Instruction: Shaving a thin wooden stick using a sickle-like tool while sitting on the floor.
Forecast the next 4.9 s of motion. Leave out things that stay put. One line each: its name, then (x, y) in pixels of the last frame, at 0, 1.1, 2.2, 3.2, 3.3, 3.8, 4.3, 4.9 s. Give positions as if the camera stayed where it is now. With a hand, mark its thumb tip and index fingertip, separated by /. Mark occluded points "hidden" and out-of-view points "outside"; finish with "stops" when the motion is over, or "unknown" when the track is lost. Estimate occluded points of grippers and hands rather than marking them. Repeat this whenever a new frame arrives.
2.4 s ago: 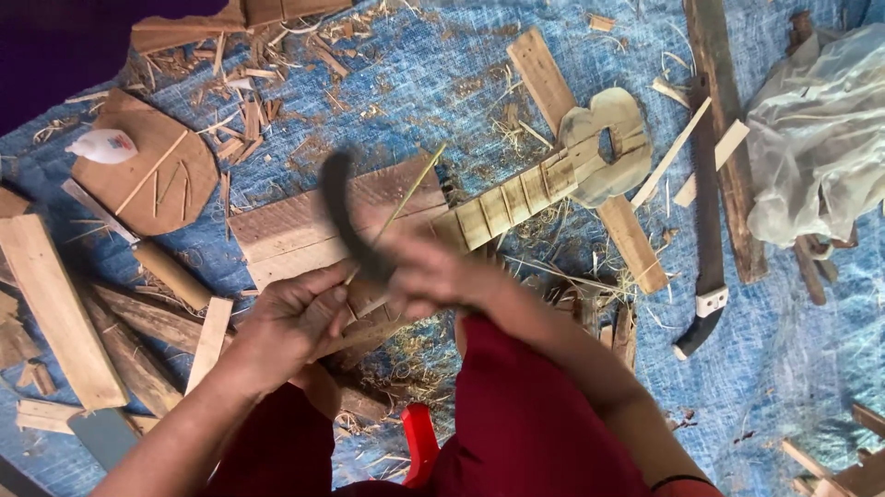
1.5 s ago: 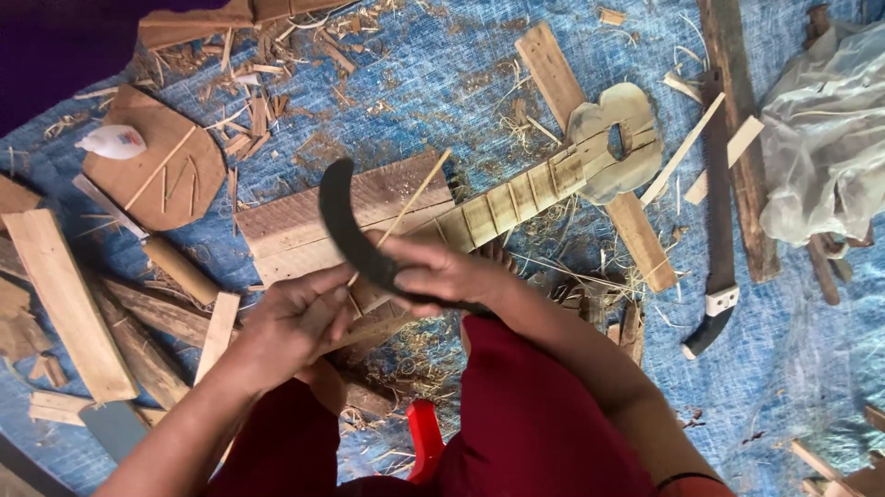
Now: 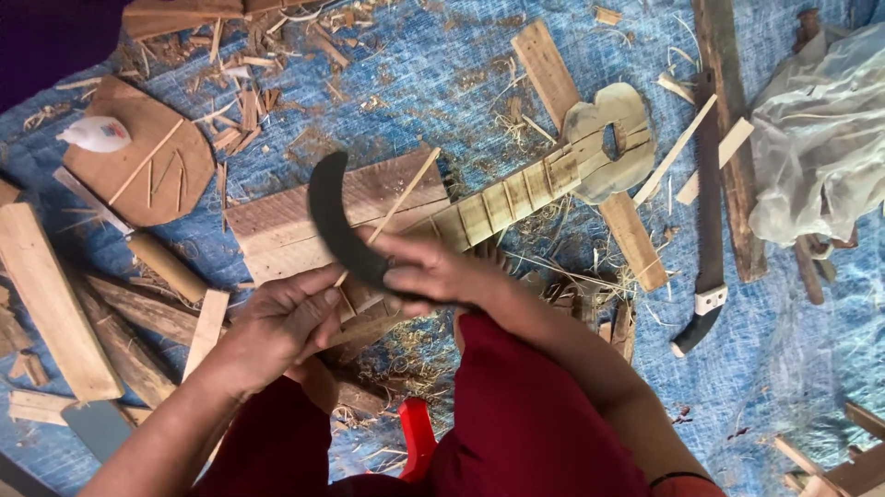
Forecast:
curved dark sickle: (368, 264) (418, 221) (488, 211) (392, 266) (412, 247) (368, 277) (396, 238) (438, 217)
thin wooden stick: (389, 217) (383, 233) (361, 243) (414, 212) (408, 215) (398, 217) stops
left hand: (335, 297)/(364, 269) (316, 312)/(344, 283) (226, 284)/(291, 284) (341, 305)/(358, 282) (325, 305)/(351, 282) (335, 301)/(355, 291) (338, 304)/(352, 275) (333, 304)/(350, 284)
right hand: (395, 276)/(363, 226) (430, 240)/(405, 195) (489, 195)/(457, 158) (405, 270)/(377, 237) (422, 241)/(389, 213) (404, 294)/(360, 270) (408, 259)/(384, 248) (442, 222)/(416, 195)

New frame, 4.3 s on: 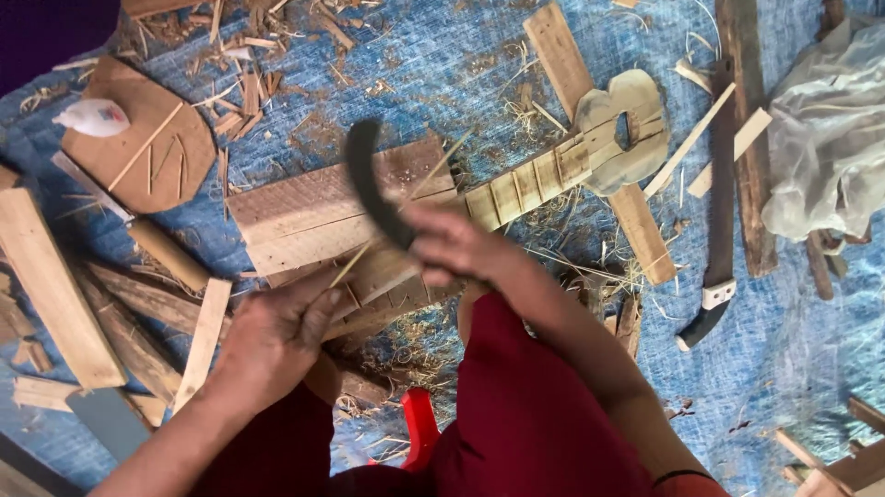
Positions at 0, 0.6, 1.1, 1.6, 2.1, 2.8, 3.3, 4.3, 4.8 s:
curved dark sickle: (398, 232) (442, 211) (477, 204) (397, 257) (434, 221) (370, 279) (378, 263) (432, 234) (451, 212)
thin wooden stick: (398, 210) (401, 215) (381, 230) (411, 211) (400, 217) (401, 206) (403, 211) (386, 219) (395, 229)
left hand: (338, 299)/(353, 270) (333, 299)/(350, 279) (317, 301)/(338, 279) (342, 295)/(371, 278) (337, 300)/(361, 286) (336, 283)/(364, 274) (352, 293)/(371, 291) (326, 298)/(351, 278) (331, 308)/(355, 276)
right hand: (410, 254)/(386, 242) (445, 216)/(419, 188) (483, 200)/(468, 145) (416, 256)/(385, 195) (445, 228)/(422, 215) (399, 283)/(365, 237) (417, 269)/(398, 223) (450, 205)/(429, 239) (454, 223)/(434, 217)

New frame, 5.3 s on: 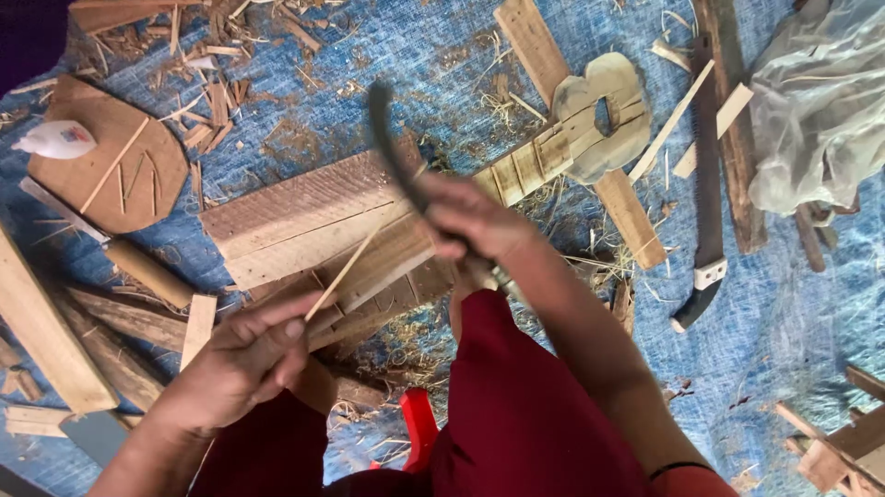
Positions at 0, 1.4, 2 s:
curved dark sickle: (426, 211) (456, 203) (435, 223)
thin wooden stick: (364, 244) (372, 261) (381, 252)
left hand: (298, 331)/(327, 296) (304, 339)/(335, 301) (320, 334)/(345, 297)
right hand: (434, 222)/(404, 203) (460, 197)/(421, 163) (441, 221)/(424, 221)

